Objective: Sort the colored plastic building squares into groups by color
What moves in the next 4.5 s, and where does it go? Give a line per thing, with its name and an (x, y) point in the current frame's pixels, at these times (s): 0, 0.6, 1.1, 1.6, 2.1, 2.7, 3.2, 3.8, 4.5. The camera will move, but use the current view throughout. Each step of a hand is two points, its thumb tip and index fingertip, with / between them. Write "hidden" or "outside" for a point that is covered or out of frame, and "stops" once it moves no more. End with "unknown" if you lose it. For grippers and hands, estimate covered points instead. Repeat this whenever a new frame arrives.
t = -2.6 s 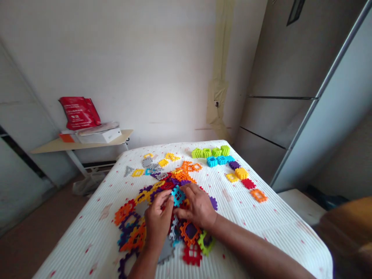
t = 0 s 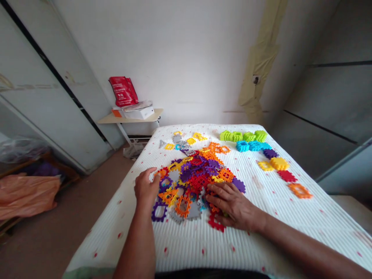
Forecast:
light blue window square: (202, 203) (202, 203) (199, 199) (203, 200) (202, 194) (200, 182) (209, 177) (219, 172) (245, 163)
left hand: (157, 174)/(157, 170) (166, 177)/(167, 173) (201, 201)/(200, 193) (199, 206)/(204, 196) (200, 192)/(201, 194) (197, 176)/(199, 176) (204, 171)/(203, 169) (211, 167)/(208, 162) unknown
right hand: (217, 218)/(206, 198) (195, 167)/(194, 161) (226, 174)/(221, 171) (238, 173)/(234, 171) (239, 172)/(234, 171) (233, 177)/(227, 169) (216, 188)/(213, 171) (222, 180)/(221, 166) (245, 165)/(248, 161)

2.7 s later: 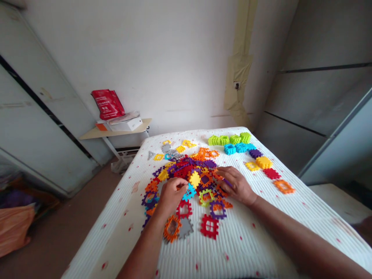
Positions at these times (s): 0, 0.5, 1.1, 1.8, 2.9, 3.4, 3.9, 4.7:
light blue window square: (189, 191) (197, 185) (206, 179) (233, 166) (240, 145) hidden hidden hidden
lime green frame square: (206, 197) (206, 197) (206, 197) (206, 197) (206, 197) (206, 197) (206, 197) (201, 212)
left hand: (186, 185)/(188, 185) (192, 180)/(191, 178) (199, 175)/(197, 170) unknown
right hand: (221, 182)/(215, 174) (205, 195)/(201, 178) (211, 187)/(208, 172) (234, 168)/(236, 164) (242, 147)/(244, 143) (236, 150)/(235, 149) (221, 174)/(219, 173) (187, 197)/(181, 191)

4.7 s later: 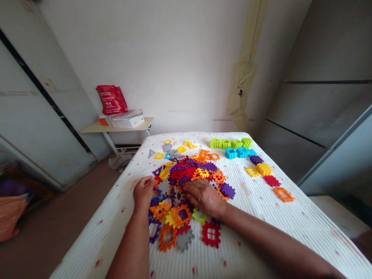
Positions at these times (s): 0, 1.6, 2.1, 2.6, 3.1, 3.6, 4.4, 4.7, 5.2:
light blue window square: hidden (148, 210) (145, 210) (155, 196) (159, 178) (196, 180) (231, 170) (230, 171) (244, 152)
left hand: (154, 180)/(153, 177) (141, 190)/(142, 187) (150, 212)/(148, 208) (152, 201)/(149, 202) (154, 178)/(153, 173) (188, 182)/(188, 182) (140, 179)/(138, 177) (142, 181)/(140, 178) (144, 182)/(142, 179)

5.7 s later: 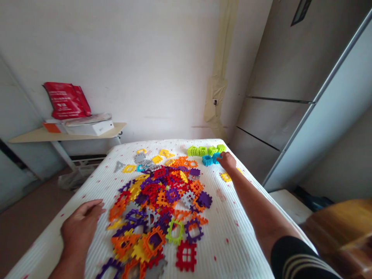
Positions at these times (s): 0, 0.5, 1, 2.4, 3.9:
light blue solid square: hidden hidden hidden (130, 214) (131, 202)
left hand: (103, 205)/(101, 201) (102, 205)/(101, 202) (112, 233)/(110, 239) (123, 218)/(127, 219) (123, 227)/(122, 225)
right hand: (219, 159)/(220, 156) (218, 157)/(220, 154) (211, 180)/(208, 178) (147, 199)/(147, 200) (137, 198)/(132, 193)

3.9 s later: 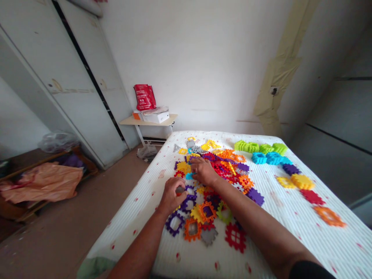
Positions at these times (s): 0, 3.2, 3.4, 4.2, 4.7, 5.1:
right hand: (194, 174)/(190, 170) (293, 160)/(292, 158) unknown

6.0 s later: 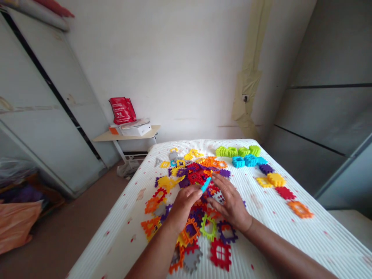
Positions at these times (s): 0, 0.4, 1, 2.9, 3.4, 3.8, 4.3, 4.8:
light blue solid square: (206, 184) (215, 183) (246, 188) (261, 160) hidden hidden hidden hidden
light blue cut-out square: (173, 164) (173, 164) (173, 164) (173, 164) (173, 164) (171, 163) (169, 163) (170, 176)
left hand: (201, 191)/(205, 189) (203, 190)/(205, 186) (141, 189)/(138, 187) (145, 189)/(145, 189) (167, 164)/(166, 164) (174, 165)/(171, 162) (169, 166)/(169, 166) (166, 177)/(168, 178)
right hand: (211, 199)/(212, 179) (220, 191)/(217, 175) (257, 192)/(247, 185) (269, 159)/(264, 156) (242, 181)/(234, 178) (234, 189)/(226, 184) (221, 172)/(221, 168) (206, 171)/(206, 166)

